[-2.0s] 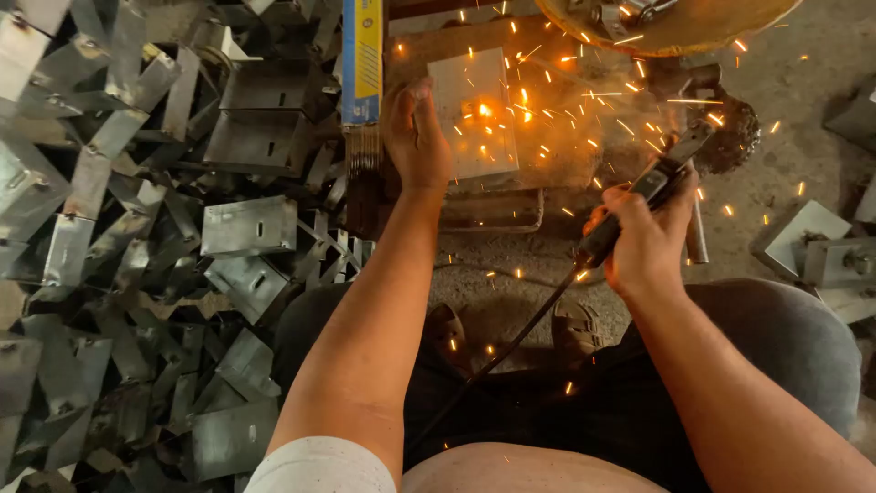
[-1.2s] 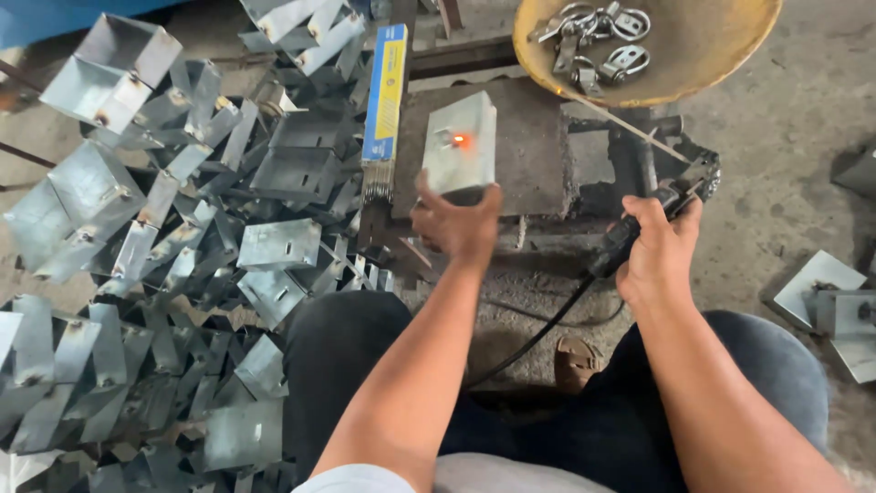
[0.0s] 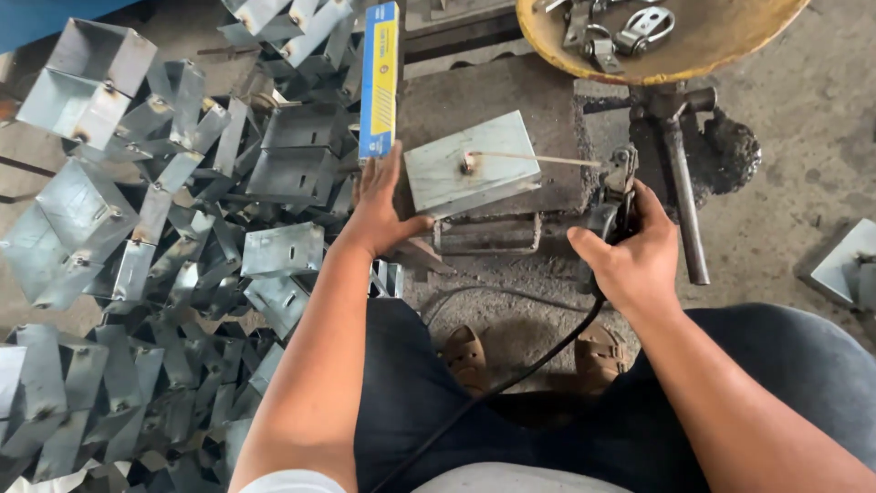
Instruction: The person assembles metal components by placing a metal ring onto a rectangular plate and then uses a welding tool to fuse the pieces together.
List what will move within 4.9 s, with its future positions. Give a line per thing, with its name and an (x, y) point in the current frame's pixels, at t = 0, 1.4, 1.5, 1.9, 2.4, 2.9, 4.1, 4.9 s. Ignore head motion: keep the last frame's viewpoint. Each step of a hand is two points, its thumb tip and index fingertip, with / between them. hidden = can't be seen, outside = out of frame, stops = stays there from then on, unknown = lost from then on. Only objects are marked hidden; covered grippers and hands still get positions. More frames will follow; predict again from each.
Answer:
welding electrode holder with rod: (612, 212) (607, 210) (615, 193) (481, 296) (464, 290) (466, 297) (462, 294) outside
left hand: (429, 224)/(395, 144) (508, 309)/(501, 276) (511, 319)/(506, 284) (511, 392)/(521, 347) (495, 390)/(512, 355) (497, 389)/(513, 360) (489, 389)/(502, 356) (433, 262)/(419, 214)
right hand: (577, 231)/(604, 185) (573, 216)/(604, 179) (592, 206)/(630, 163) (459, 318)/(469, 268) (447, 305)/(444, 262) (439, 301)/(438, 256) (437, 293)/(438, 250) outside

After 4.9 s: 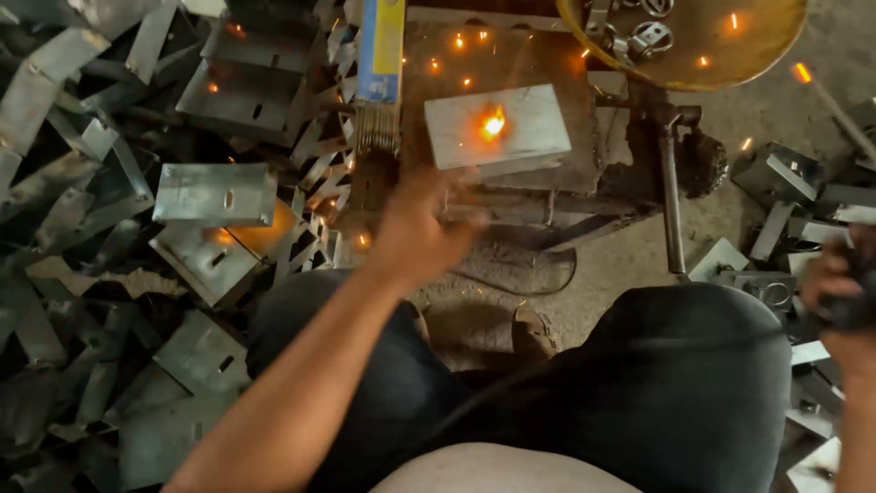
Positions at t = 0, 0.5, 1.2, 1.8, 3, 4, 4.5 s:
welding electrode holder with rod: (851, 281) (796, 458) (843, 451) stops
rectangular metal box plate: (497, 130) (535, 130) outside hidden hidden hidden hidden
rectangular metal box plate: (239, 99) hidden hidden hidden (489, 167) (565, 227) (537, 202)
left hand: (481, 228)/(468, 173) (495, 179)/(490, 84) outside (397, 194)/(384, 173) (429, 205)/(430, 182) (649, 53)/(619, 37) (683, 65)/(669, 54)
right hand: outside/(865, 255) (775, 432)/(728, 419) outside/(838, 489) outside (609, 221)/(607, 212) (598, 221)/(597, 217) (680, 175)/(644, 182)

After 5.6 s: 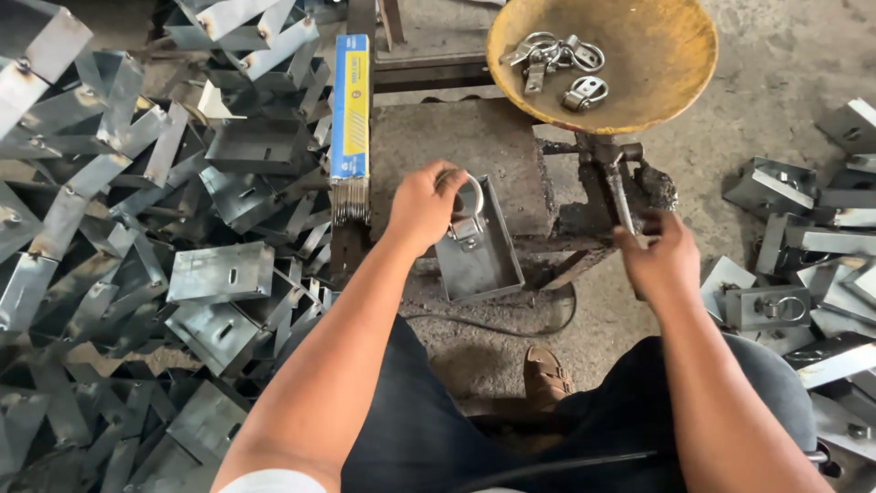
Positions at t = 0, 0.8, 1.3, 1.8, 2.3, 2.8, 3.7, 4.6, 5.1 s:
welding electrode holder with rod: hidden hidden hidden hidden (822, 452) (822, 452) hidden (573, 220) (566, 226)
rectangular metal box plate: (478, 246) (478, 246) (478, 246) (477, 238) (448, 185) (455, 179) stops
metal ring with hinged tab: (467, 208) (469, 211) (467, 210) (465, 207) (447, 175) (452, 171) stops
metal-handled hammer: (619, 199) (755, 204) (535, 216) (616, 200) (626, 199) (625, 212) stops
left hand: (465, 175)/(463, 184) (461, 187)/(455, 180) (457, 189)/(447, 179) (453, 182)/(437, 178) (449, 223)/(440, 199) (449, 169)/(447, 161) (442, 159)/(440, 156) stops
right hand: (615, 234)/(642, 219) (696, 245)/(701, 242) (565, 287)/(579, 252) (640, 256)/(647, 230) (636, 251)/(656, 224) (847, 374)/(837, 366) unknown

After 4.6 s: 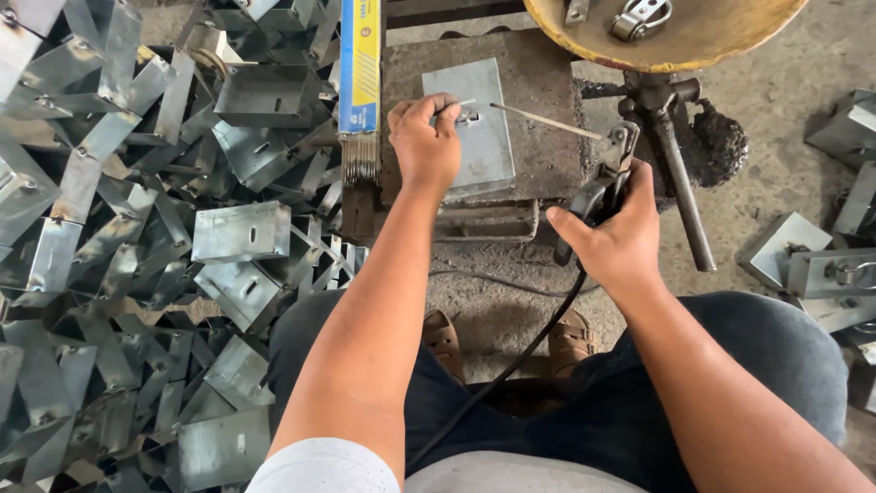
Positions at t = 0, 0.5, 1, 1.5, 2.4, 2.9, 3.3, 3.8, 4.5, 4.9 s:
welding electrode holder with rod: (600, 192) (590, 199) (582, 201) (582, 200) (605, 190) (586, 196) (584, 186) (599, 181) (586, 185) (654, 167)
left hand: (453, 111)/(454, 104) (456, 109)/(459, 105) (457, 109)/(460, 104) (455, 113)/(454, 105) (456, 108)/(458, 102) (453, 112)/(451, 105) (452, 115)/(446, 101) (453, 110)/(450, 104) (442, 115)/(429, 92) (416, 120)/(392, 101)
right hand: (555, 212)/(607, 178) (551, 216)/(601, 180) (549, 218)/(596, 181) (548, 218)/(593, 186) (562, 204)/(613, 162) (551, 215)/(592, 175) (549, 215)/(589, 183) (557, 205)/(600, 167) (549, 213)/(588, 179) (601, 172)/(642, 146)

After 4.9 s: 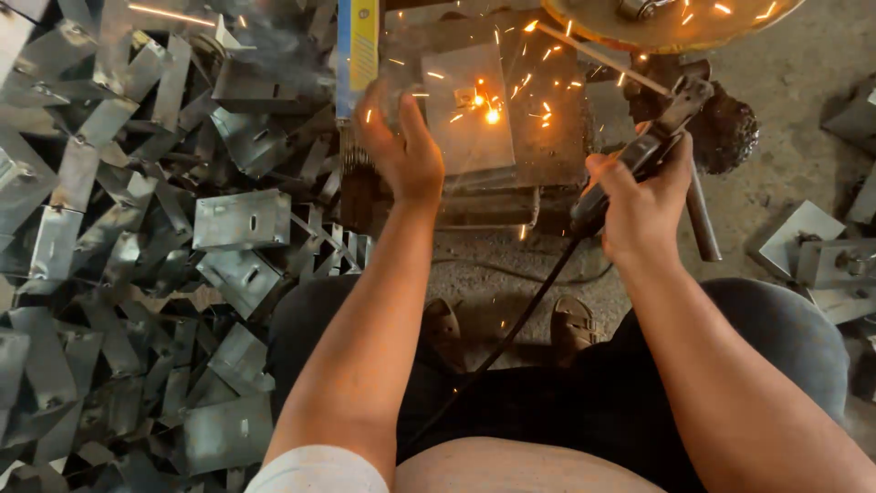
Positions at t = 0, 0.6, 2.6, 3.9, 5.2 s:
welding electrode holder with rod: (646, 151) (656, 144) hidden hidden (875, 422)
rectangular metal box plate: (468, 112) (469, 113) (489, 146) (537, 196) (450, 102)
metal ring with hinged tab: hidden hidden (482, 198) (507, 251) (494, 112)
metal-handled hammer: (695, 199) (695, 199) (695, 199) hidden (671, 118)
left hand: (410, 104)/(385, 84) (529, 173)/(431, 138) (423, 222)/(535, 224) (428, 250)/(552, 273) (451, 161)/(452, 142)
right hand: (599, 157)/(642, 129) (651, 137)/(690, 118) (797, 370)/(854, 338) (671, 149)/(657, 131) (663, 164)/(687, 120)

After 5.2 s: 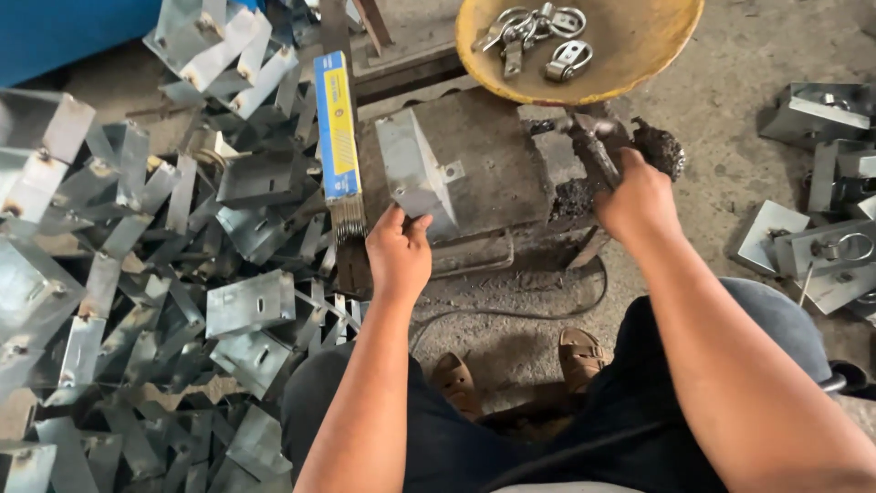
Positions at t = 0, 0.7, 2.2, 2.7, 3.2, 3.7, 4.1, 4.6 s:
welding electrode holder with rod: (846, 378) (846, 378) (846, 378) (846, 378) (875, 314) (603, 272) (568, 258) (571, 253)
rectangular metal box plate: (415, 171) (419, 168) (456, 153) (464, 199) (457, 207) (463, 207) (465, 205) (466, 199)
metal ring with hinged tab: (450, 173) (453, 168) (433, 181) (456, 185) (455, 194) (455, 194) (455, 194) hidden
metal-handled hammer: (598, 153) (504, 167) (592, 221) stops
left hand: (423, 218)/(421, 202) (427, 214)/(424, 201) (450, 214)/(448, 208) (463, 235)/(471, 247) (450, 260)/(454, 266) (419, 254)/(414, 241) stops
right hand: (605, 191)/(615, 153) (518, 225)/(518, 183) (642, 181)/(660, 171) outside/(868, 403) outside (571, 268)/(612, 230) (543, 270)/(575, 223) (545, 271)/(570, 233)

